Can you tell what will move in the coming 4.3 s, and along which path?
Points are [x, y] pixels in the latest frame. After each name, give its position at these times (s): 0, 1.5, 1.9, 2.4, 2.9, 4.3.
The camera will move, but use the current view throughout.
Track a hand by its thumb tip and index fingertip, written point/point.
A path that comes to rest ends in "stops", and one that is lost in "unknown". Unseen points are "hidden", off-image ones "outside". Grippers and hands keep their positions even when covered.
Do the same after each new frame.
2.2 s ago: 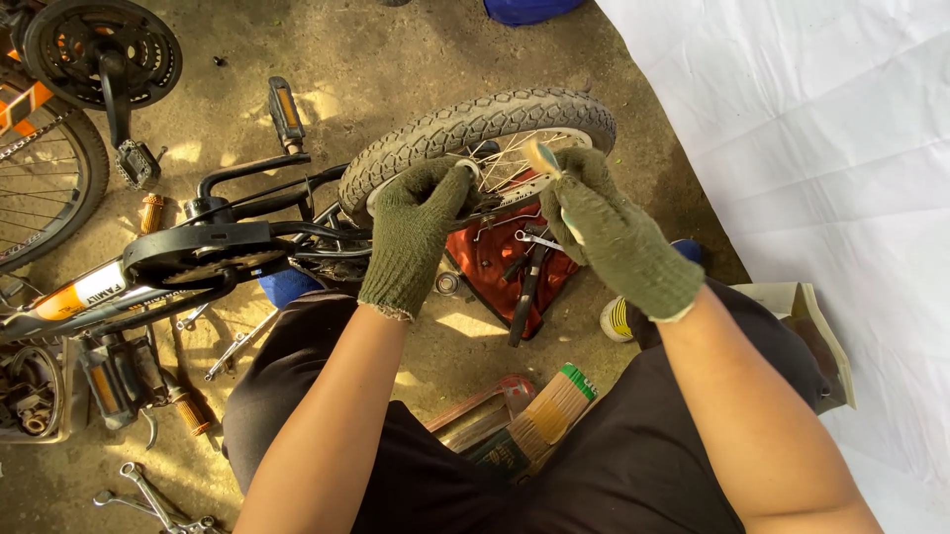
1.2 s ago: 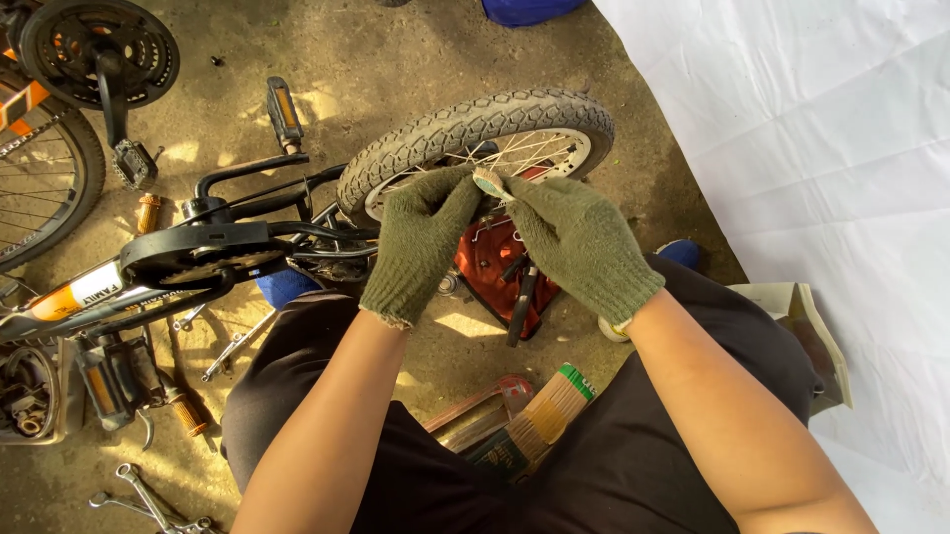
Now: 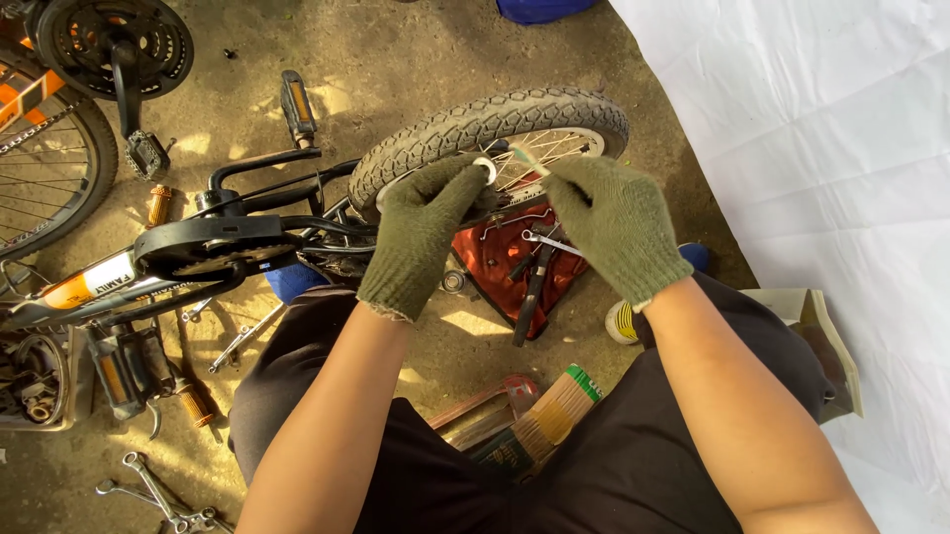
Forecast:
green and white toothbrush: [542, 171] [551, 165] [523, 181] [513, 185] [558, 162] [514, 206]
small metal washer: [484, 171] [477, 168] [484, 164] [487, 168] [490, 172] [461, 144]
left hand: [497, 172]/[491, 166] [483, 172]/[475, 160] [489, 174]/[492, 169] [494, 177]/[487, 169] [494, 178]/[492, 166] [465, 149]/[462, 142]
right hand: [554, 186]/[550, 169] [553, 188]/[556, 165] [534, 195]/[536, 169] [533, 206]/[526, 170] [555, 173]/[540, 134] [535, 220]/[534, 213]

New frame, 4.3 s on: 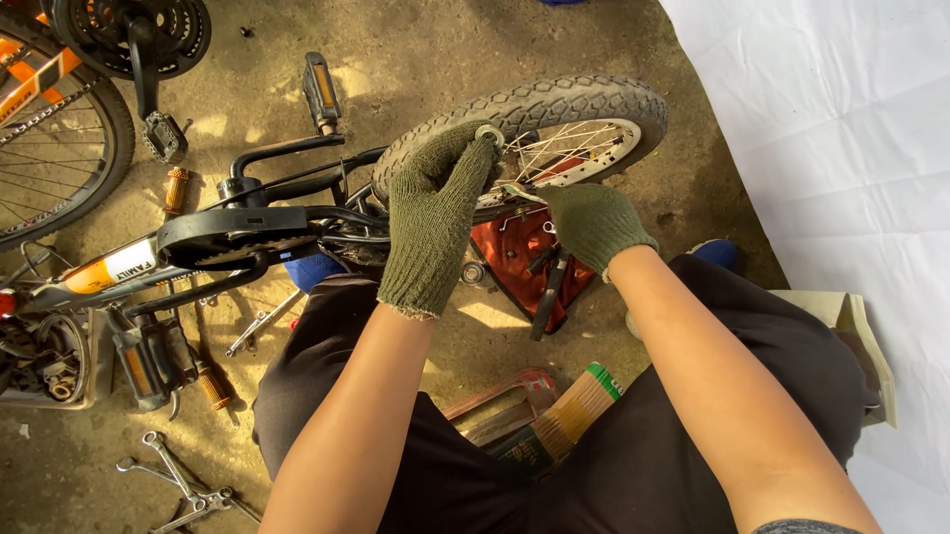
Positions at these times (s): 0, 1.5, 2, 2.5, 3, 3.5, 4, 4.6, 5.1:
green and white toothbrush: [534, 199] [613, 211] [538, 210] [546, 209] [562, 207] [580, 217] [554, 215] [538, 215] [561, 210]
small metal washer: [488, 138] [488, 129] [493, 132] [487, 132] [483, 133] [490, 134] [501, 130] [509, 137] [509, 133]
left hand: [494, 144]/[490, 136] [487, 138]/[482, 122] [495, 138]/[491, 124] [488, 139]/[484, 127] [486, 133]/[496, 137] [495, 130]/[501, 125] [501, 133]/[509, 132] [508, 153]/[516, 133] [507, 136]/[511, 127]
right hand: [556, 214]/[555, 206] [607, 233]/[613, 228] [553, 222]/[554, 212] [561, 224]/[563, 217] [575, 226]/[569, 215] [585, 229]/[579, 222] [551, 219]/[548, 232] [526, 226]/[531, 228] [553, 226]/[551, 222]

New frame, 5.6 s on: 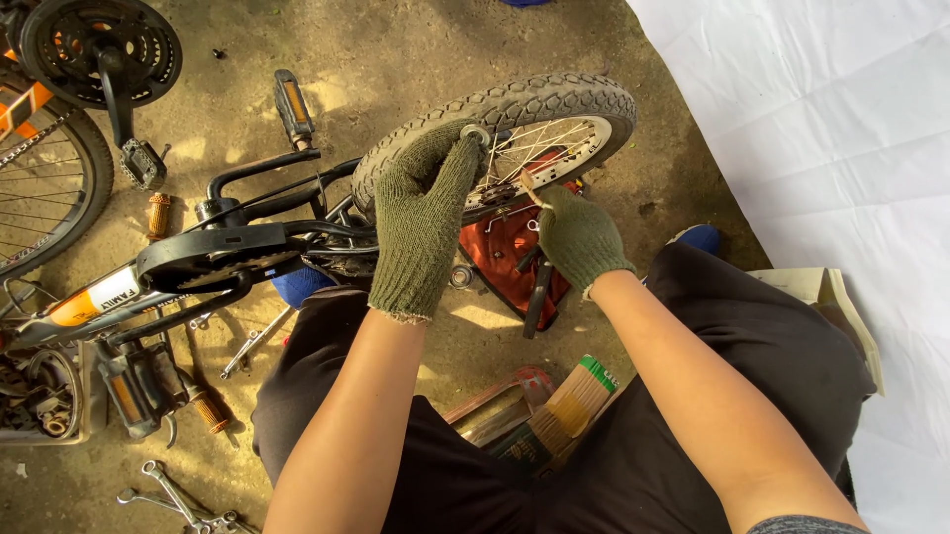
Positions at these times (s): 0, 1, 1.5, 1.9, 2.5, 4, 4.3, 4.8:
green and white toothbrush: [540, 203] [523, 187] [515, 179] [538, 205] [477, 214] [447, 220] stops
small metal washer: [473, 136] [459, 127] [458, 137] [496, 180] [498, 181] [470, 190] stops
left hand: [491, 142]/[479, 126] [458, 134]/[466, 117] [461, 146]/[463, 128] [497, 182]/[505, 179] [502, 190]/[501, 181] [470, 198]/[472, 184] stops
right hand: [545, 207]/[536, 199] [521, 196]/[531, 187] [504, 195]/[524, 194] [522, 210]/[524, 193] [503, 194]/[502, 184] [498, 153]/[502, 157] [510, 141]/[506, 147] [522, 137]/[532, 132]

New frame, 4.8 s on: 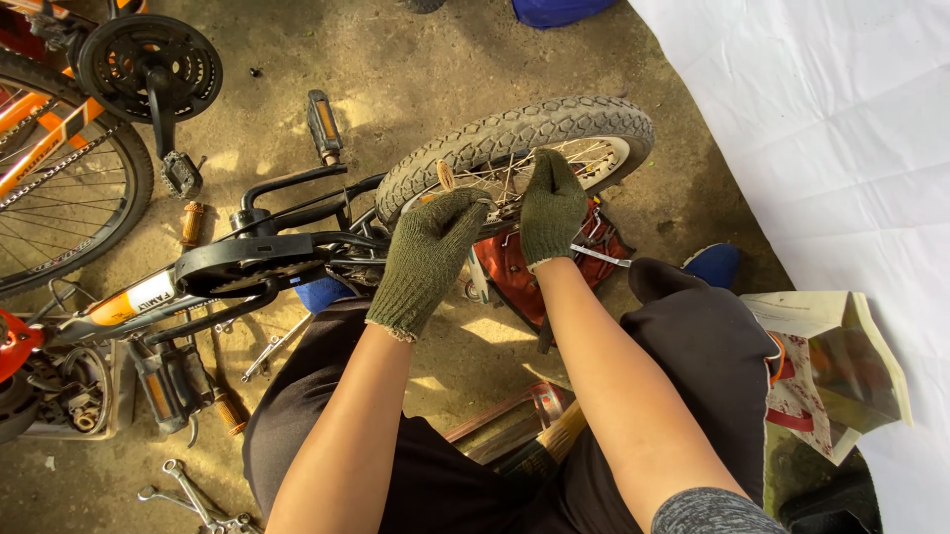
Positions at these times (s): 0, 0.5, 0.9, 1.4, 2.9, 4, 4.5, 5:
green and white toothbrush: [463, 231] [458, 226] [460, 221] [466, 225] [444, 213] [437, 206] [446, 209] [449, 211]
small metal washer: [484, 202] [473, 186] [475, 181] [482, 185] [462, 172] [452, 167] [466, 172] [469, 177]
left hand: [484, 210]/[488, 197] [464, 194]/[478, 180] [473, 188]/[476, 171] [482, 195]/[485, 177] [464, 181]/[461, 167] [451, 176]/[454, 157] [471, 184]/[470, 165] [468, 194]/[468, 169]
right hand: [537, 155]/[547, 150] [593, 158]/[595, 148] [644, 167]/[635, 150] [699, 171]/[688, 151] [592, 203]/[587, 193] [515, 215]/[517, 212] [502, 185]/[493, 209] [498, 190]/[497, 199]

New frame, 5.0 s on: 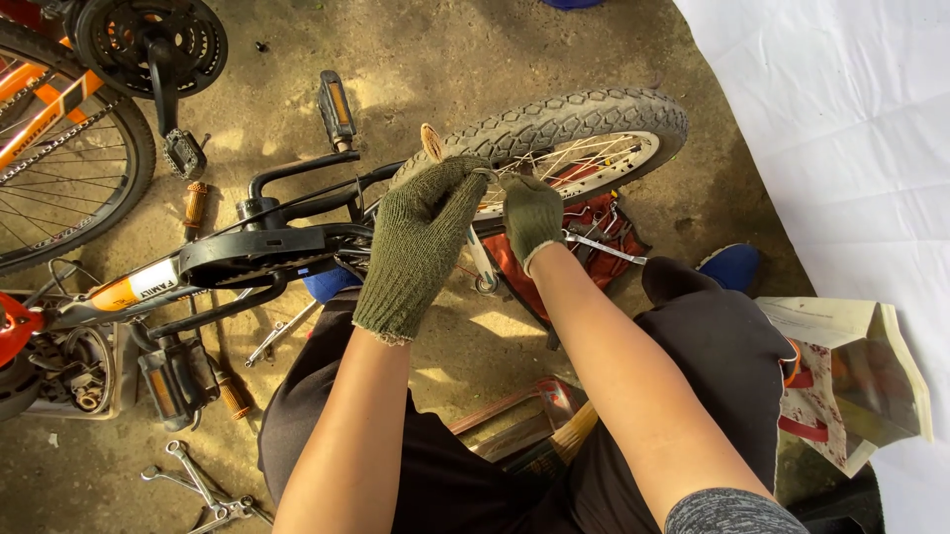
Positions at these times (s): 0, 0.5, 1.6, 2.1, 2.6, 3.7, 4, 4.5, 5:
green and white toothbrush: [460, 208] [458, 210] [468, 221] [472, 237] [476, 212] [467, 212] [474, 218] [479, 231] [489, 244]
small metal washer: [482, 172] [480, 175] [491, 188] [493, 205] [500, 178] [485, 176] [495, 184] [503, 207] [512, 223]
left hand: [481, 191]/[481, 163] [480, 187]/[481, 175] [492, 197]/[494, 184] [494, 219]/[498, 206] [508, 184]/[503, 200] [483, 186]/[488, 167] [490, 197]/[496, 180] [507, 210]/[504, 199] [514, 228]/[515, 213]
right hand: [506, 179]/[505, 189] [507, 182]/[518, 198] [499, 173]/[498, 176] [512, 164]/[508, 159] [510, 166]/[505, 157] [519, 184]/[520, 190] [508, 193]/[512, 201] [509, 178]/[518, 182] [509, 175]/[521, 186]

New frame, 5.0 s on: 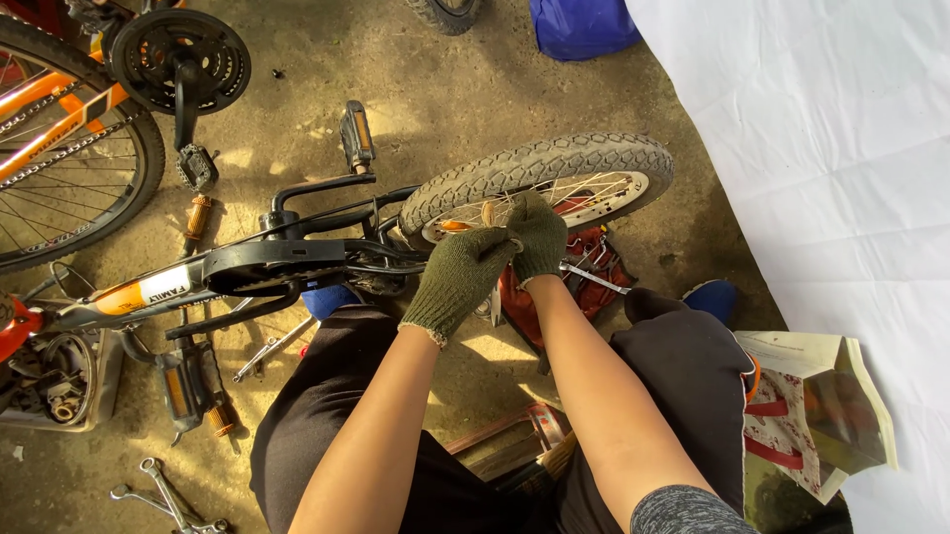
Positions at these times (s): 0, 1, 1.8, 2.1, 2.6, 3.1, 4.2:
left hand: [517, 248]/[518, 235] [509, 252]/[513, 237] [507, 242]/[514, 233] [514, 246]/[516, 236] [505, 243]/[512, 231] [498, 242]/[503, 227] [511, 232]/[511, 222]

